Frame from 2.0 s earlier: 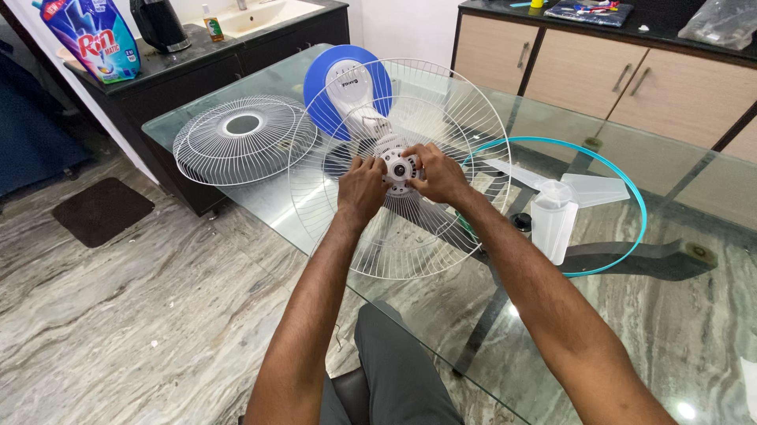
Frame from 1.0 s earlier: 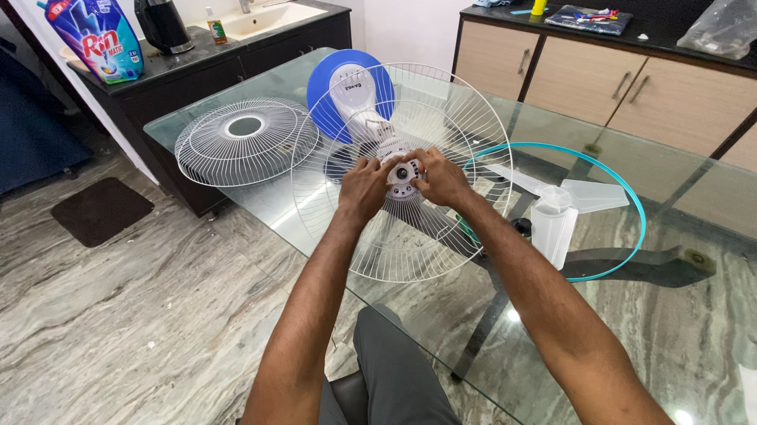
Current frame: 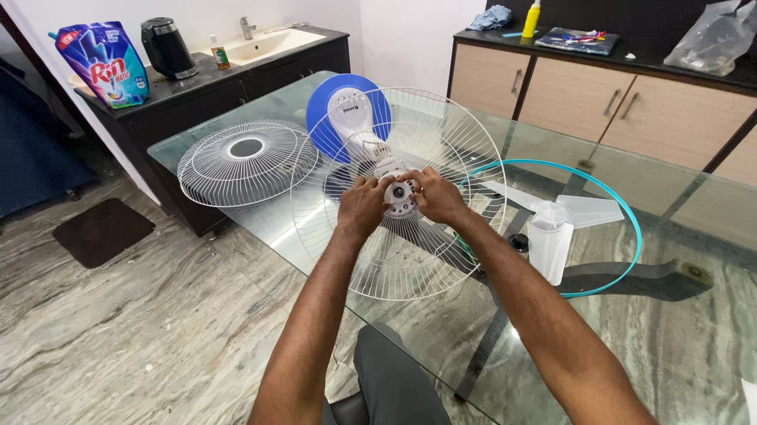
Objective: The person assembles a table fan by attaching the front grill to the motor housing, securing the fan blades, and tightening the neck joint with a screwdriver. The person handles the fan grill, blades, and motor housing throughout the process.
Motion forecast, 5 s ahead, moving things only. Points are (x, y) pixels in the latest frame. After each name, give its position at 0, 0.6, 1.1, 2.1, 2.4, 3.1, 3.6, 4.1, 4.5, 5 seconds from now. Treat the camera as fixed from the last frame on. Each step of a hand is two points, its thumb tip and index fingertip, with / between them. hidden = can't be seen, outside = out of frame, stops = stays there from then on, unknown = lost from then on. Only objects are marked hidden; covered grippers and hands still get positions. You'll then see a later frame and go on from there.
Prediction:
left hand: (391, 209)/(391, 179) (393, 210)/(390, 179) (394, 212)/(388, 182) (398, 211)/(382, 186) (392, 208)/(382, 190) (390, 212)/(386, 198) (393, 216)/(394, 180) (389, 208)/(391, 179) (389, 211)/(394, 182) (397, 214)/(386, 183)
right hand: (413, 199)/(402, 180) (414, 198)/(409, 183) (415, 197)/(411, 185) (410, 188)/(415, 186) (402, 214)/(413, 186) (413, 204)/(407, 180) (414, 207)/(405, 182) (410, 205)/(404, 181) (413, 202)/(410, 182) (414, 199)/(411, 180)

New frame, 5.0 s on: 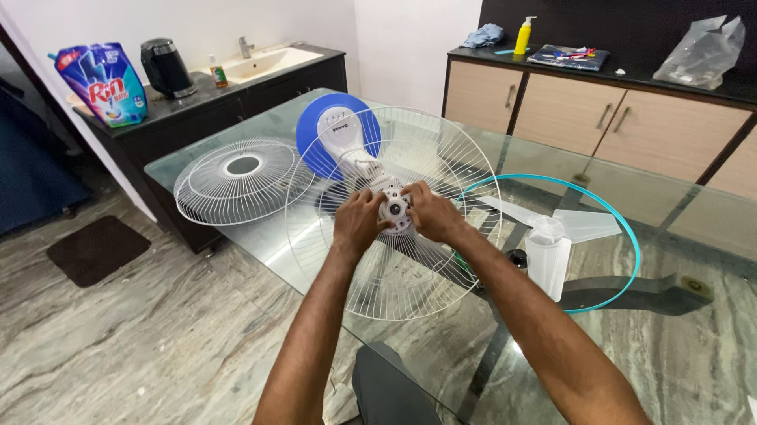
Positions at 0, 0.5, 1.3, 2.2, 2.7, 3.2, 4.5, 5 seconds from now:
left hand: (394, 230)/(382, 199) (397, 225)/(377, 208) (388, 224)/(379, 217) (387, 223)/(389, 197) (390, 222)/(384, 200) (395, 226)/(379, 208) (388, 223)/(392, 194) (394, 229)/(381, 204)

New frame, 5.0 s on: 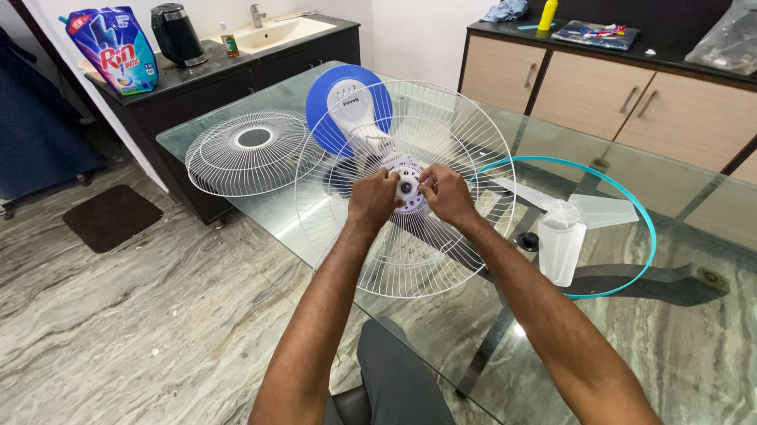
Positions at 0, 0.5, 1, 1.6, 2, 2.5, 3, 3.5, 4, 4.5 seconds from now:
right hand: (421, 188)/(423, 181) (411, 195)/(422, 183) (411, 204)/(419, 179) (410, 204)/(413, 175) (411, 203)/(407, 176) (424, 192)/(418, 177) (417, 190)/(421, 178) (418, 200)/(415, 177) (419, 199)/(415, 176) (418, 191)/(417, 181)

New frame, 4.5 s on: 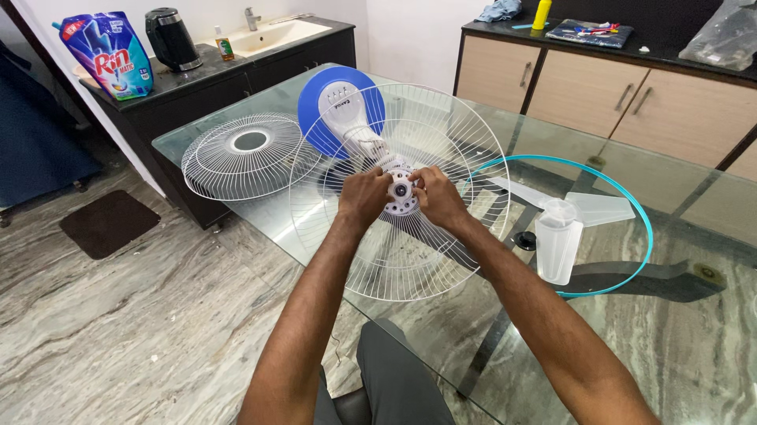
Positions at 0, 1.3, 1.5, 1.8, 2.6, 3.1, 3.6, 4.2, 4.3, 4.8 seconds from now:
white wire rear fan grill with perforated hub: (400, 191) (396, 195) (396, 194) (394, 197) (398, 196) (398, 197) (396, 197) (400, 198) (399, 198) (405, 205)
white plastic lock nut: (401, 190) (399, 197) (401, 194) (400, 197) (402, 196) (402, 198) (401, 200) (411, 207) (410, 205) (418, 205)
left hand: (393, 205)/(386, 185) (389, 210)/(389, 185) (385, 210)/(388, 186) (359, 198)/(318, 152) (325, 202)/(283, 181) (323, 204)/(284, 181) (319, 203)/(284, 182) (317, 198)/(287, 185) (334, 200)/(287, 183) (363, 222)/(309, 183)
right hand: (413, 191)/(413, 181) (390, 214)/(407, 184) (394, 211)/(407, 184) (394, 212)/(408, 186) (396, 212)/(409, 186) (396, 214)/(410, 185) (395, 214)/(405, 190) (416, 213)/(419, 197) (418, 212)/(421, 199) (423, 212)/(429, 197)

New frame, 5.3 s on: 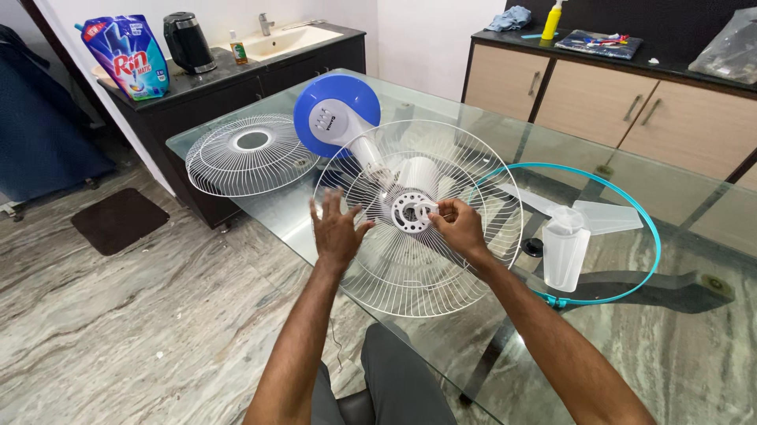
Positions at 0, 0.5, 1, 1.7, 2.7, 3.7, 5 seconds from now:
white wire rear fan grill with perforated hub: (413, 211) (412, 214) (409, 215) (404, 214) (404, 213) (411, 218) (494, 201)
white plastic lock nut: (426, 213) (429, 212) (443, 214) (544, 197) (514, 235) stops
left hand: (372, 228)/(361, 209) (411, 239)/(401, 216) (413, 239)/(406, 219) (407, 237)/(407, 222) (407, 238)/(407, 222) (316, 213)/(327, 224) (416, 221)/(392, 189)
right hand: (432, 216)/(437, 208) (432, 216)/(436, 208) (443, 217)/(446, 203) (527, 206)/(532, 192) (521, 206)/(524, 206) (513, 198)/(494, 205) (604, 221)/(572, 229)

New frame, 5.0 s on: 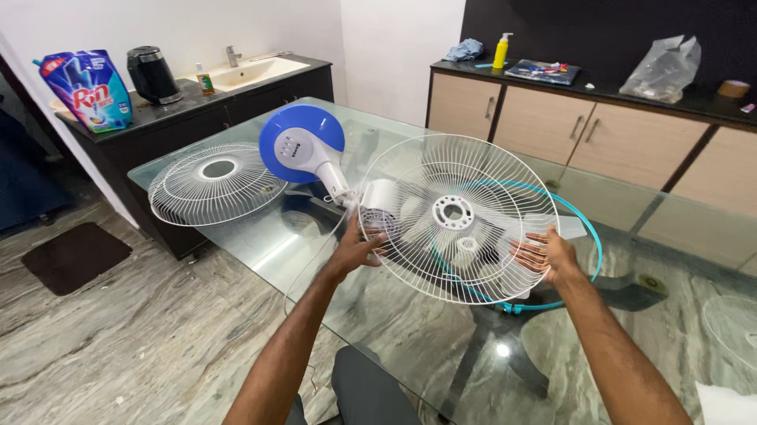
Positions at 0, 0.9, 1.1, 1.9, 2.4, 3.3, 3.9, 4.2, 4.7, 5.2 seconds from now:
white wire rear fan grill with perforated hub: (453, 214) (502, 216) stops
white fan motor body with blue base: (331, 177) (331, 177) (331, 177) (331, 177) (331, 177) (329, 181) (327, 185) (340, 179) (350, 170) (352, 174)
left hand: (381, 237)/(357, 208) (444, 275)/(431, 244) (443, 278)/(430, 246) (361, 252)/(358, 243) (357, 250)/(352, 239) (388, 264)/(347, 234) (381, 239)/(335, 230) (373, 222)/(336, 214) (376, 208)/(342, 192) (378, 218)/(342, 196)
right hand: (553, 226)/(526, 236) (597, 249)/(570, 255) (584, 250)/(575, 254) (407, 222)/(413, 210) (378, 235)/(380, 206) (375, 231)/(374, 186) (371, 237)/(374, 195) (375, 226)/(385, 199) (377, 212)/(375, 218) (380, 215)/(375, 224)

